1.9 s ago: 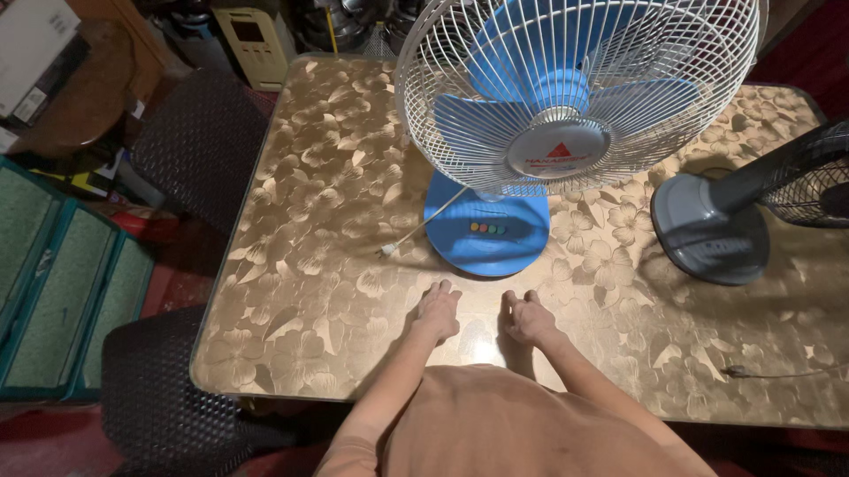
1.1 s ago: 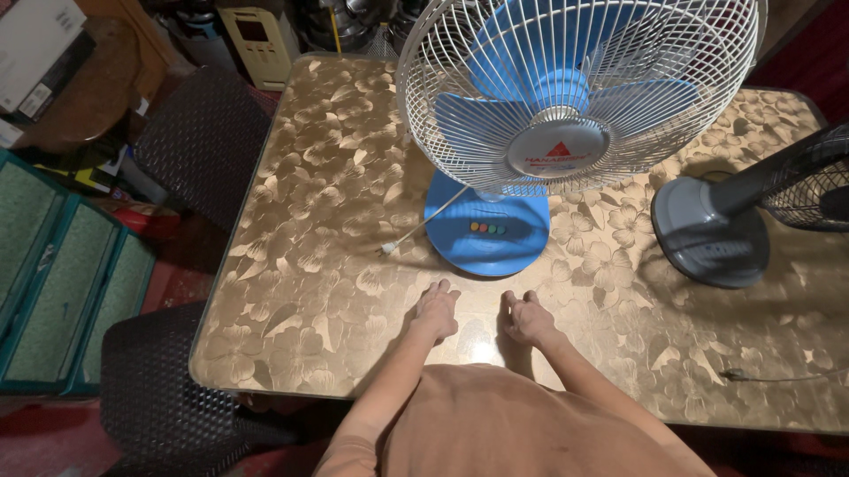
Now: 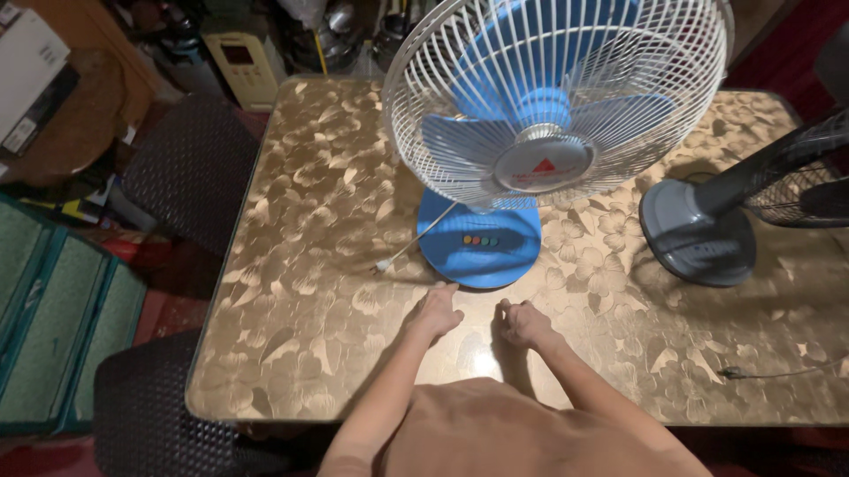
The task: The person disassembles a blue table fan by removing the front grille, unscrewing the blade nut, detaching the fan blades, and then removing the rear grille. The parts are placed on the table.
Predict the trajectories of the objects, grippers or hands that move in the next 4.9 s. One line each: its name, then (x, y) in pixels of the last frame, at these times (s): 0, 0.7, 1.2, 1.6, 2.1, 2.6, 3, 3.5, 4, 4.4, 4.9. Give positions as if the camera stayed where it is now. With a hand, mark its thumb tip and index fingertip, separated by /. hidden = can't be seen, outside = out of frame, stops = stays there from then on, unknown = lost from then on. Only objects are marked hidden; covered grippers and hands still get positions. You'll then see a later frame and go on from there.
white wire front grille: (550, 103) (550, 103) (550, 103) (539, 107) (540, 108) (534, 113) (534, 110) (534, 107) (549, 107) stops
left hand: (459, 315)/(454, 284) (542, 173)/(558, 150) (685, 72)/outside (671, 75)/outside (670, 77)/outside (665, 81)/outside (661, 80)/outside (659, 77)/outside (652, 76)/outside (645, 76)/outside (647, 78)/outside
right hand: (507, 331)/(506, 308) (652, 192)/(654, 184) (757, 73)/(747, 64) (735, 55)/(720, 66) (728, 54)/(724, 70) (742, 60)/(751, 83) (751, 66)/(748, 88) (735, 68)/(723, 84) (760, 37)/(765, 61) (753, 42)/(772, 62) (756, 10)/(757, 27)

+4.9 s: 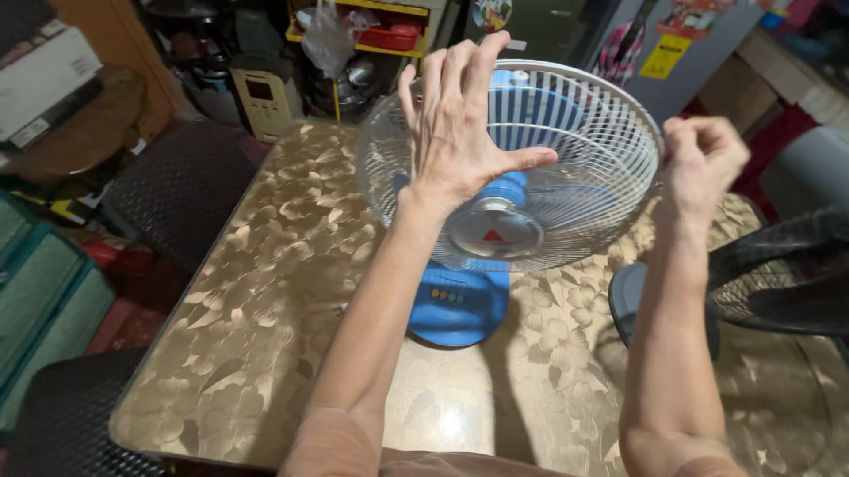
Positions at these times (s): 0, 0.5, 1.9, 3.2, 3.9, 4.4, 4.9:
white wire front grille: (511, 172) (464, 183) (459, 168) (436, 160) (482, 174) (527, 182) (530, 177)
left hand: (559, 159)/(499, 34) (372, 138)/(371, 118) (358, 183)/(370, 205) (410, 193)/(350, 108) (516, 162)/(472, 56) (541, 167)/(505, 67) (590, 161)/(533, 31)
right hand: (676, 116)/(677, 130) (506, 90)/(499, 74) (431, 97)/(444, 74) (387, 100)/(390, 76) (551, 263)/(535, 254) (581, 259)/(569, 241) (600, 242)/(582, 225)

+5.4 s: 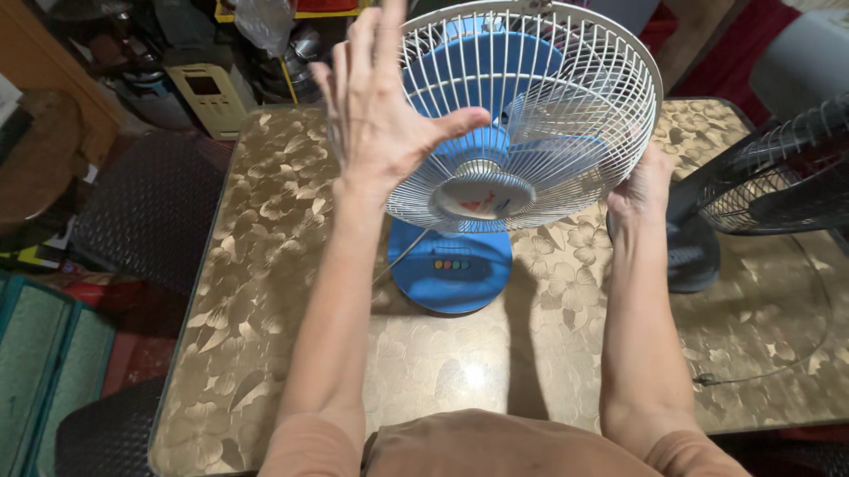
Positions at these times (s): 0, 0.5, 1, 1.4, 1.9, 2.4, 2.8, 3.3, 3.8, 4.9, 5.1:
white wire front grille: (501, 122) (499, 119) (496, 122) (493, 124) (498, 121) (503, 147) (480, 206) (399, 325) (282, 351) (294, 296) (294, 296)
left hand: (493, 116)/outside (500, 102)/(416, 14) (503, 104)/(416, 15) (514, 116)/outside (371, 113)/(268, 100) (360, 167)/(304, 136) (285, 204)/(309, 205) (264, 330)/(262, 305) (174, 399)/(178, 351) (267, 272)/(263, 249) (281, 216)/(263, 189)
right hand: (632, 127)/(621, 123) (634, 124)/(620, 113) (641, 135)/(638, 141) (620, 127)/(607, 120) (620, 134)/(612, 124) (638, 145)/(620, 126) (635, 212)/(598, 195) (515, 291)/(497, 278) (362, 340)/(361, 315) (388, 300)/(386, 289) (435, 249)/(431, 248)

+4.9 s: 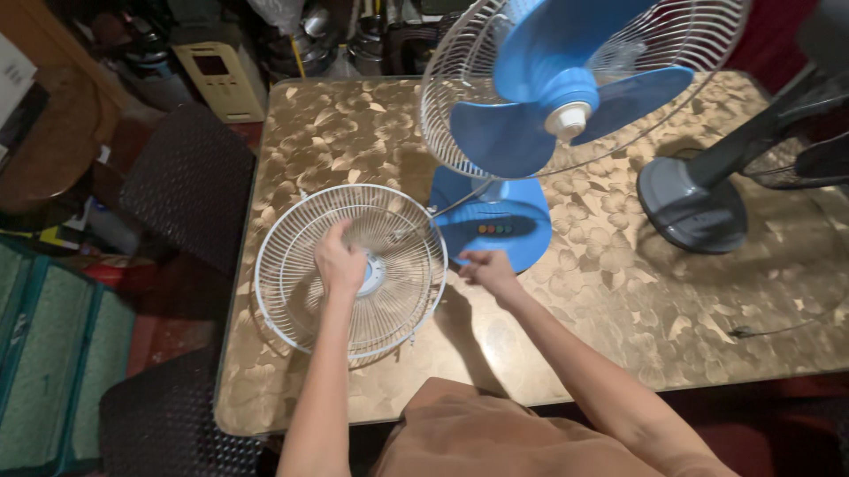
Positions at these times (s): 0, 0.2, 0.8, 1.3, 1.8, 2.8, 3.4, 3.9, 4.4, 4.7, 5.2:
white blade nut: (568, 121) (568, 121) (598, 121) (592, 123) (591, 123) (586, 123) (583, 122) (582, 126) (583, 124) stops
left hand: (355, 242)/(349, 220) (391, 181)/(378, 154) (584, 41)/outside (569, 47)/outside (568, 28)/outside (572, 39)/(541, 34) (569, 44)/(541, 41) (565, 43)/(537, 42) (560, 45)/(534, 43) (560, 46)/(536, 47) (549, 51)/(525, 53)
right hand: (464, 267)/(460, 257) (523, 213)/(517, 212) (605, 112)/(591, 140) (596, 118)/(582, 137) (579, 124)/(580, 140) (567, 127)/(587, 140) (576, 132)/(600, 130) (575, 142)/(595, 141) (570, 131)/(571, 137) (575, 139)/(588, 143) (572, 124)/(575, 137)

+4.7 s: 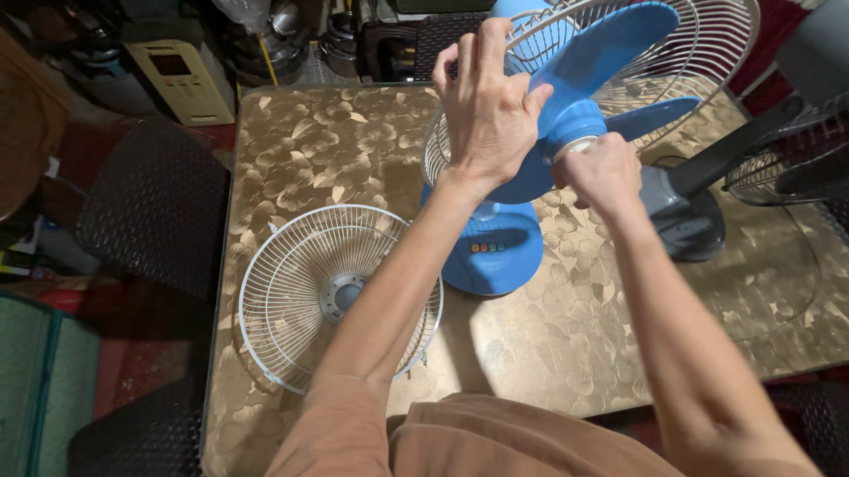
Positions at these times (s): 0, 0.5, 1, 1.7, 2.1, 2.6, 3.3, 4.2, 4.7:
white blade nut: (574, 151) (578, 151) (586, 159) (593, 177) (620, 172) (655, 167) (645, 162) (648, 167) (613, 156)
left hand: (555, 92)/(529, 90) (543, 95)/(517, 96) (532, 92)/(507, 90) (534, 92)/(504, 100) (537, 96)/(512, 102) (543, 94)/(516, 101) (540, 92)/(515, 99) (541, 91)/(509, 100) (543, 89)/(504, 106)
right hand: (563, 172)/(577, 175) (560, 155)/(563, 168) (567, 154)/(593, 158) (604, 155)/(597, 165) (585, 153)/(604, 155) (578, 156)/(614, 140) (587, 144)/(609, 153) (572, 152)/(608, 142) (584, 145)/(566, 149)

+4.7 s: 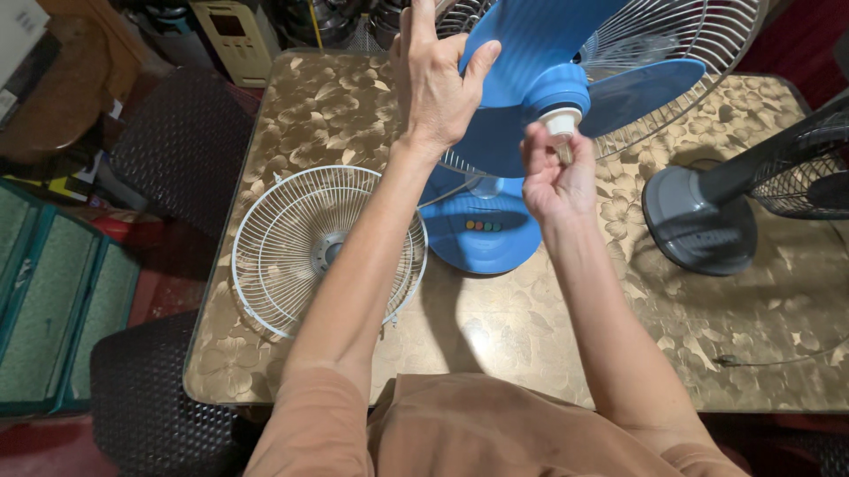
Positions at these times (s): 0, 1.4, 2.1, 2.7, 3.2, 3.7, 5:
white blade nut: (560, 123) (557, 121) (570, 287) (564, 301) stops
left hand: (502, 49)/(466, 66) (499, 46)/(469, 59) (496, 53)/(471, 39) (510, 58)/(491, 26) (470, 83)/(448, 46) (452, 43)/(455, 9) outside
right hand: (566, 125)/(549, 127) (557, 114)/(569, 122) (582, 282)/(571, 286) (595, 296)/(588, 299) (586, 168)/(610, 153) (522, 103)/(592, 56) (531, 100)/(572, 73)

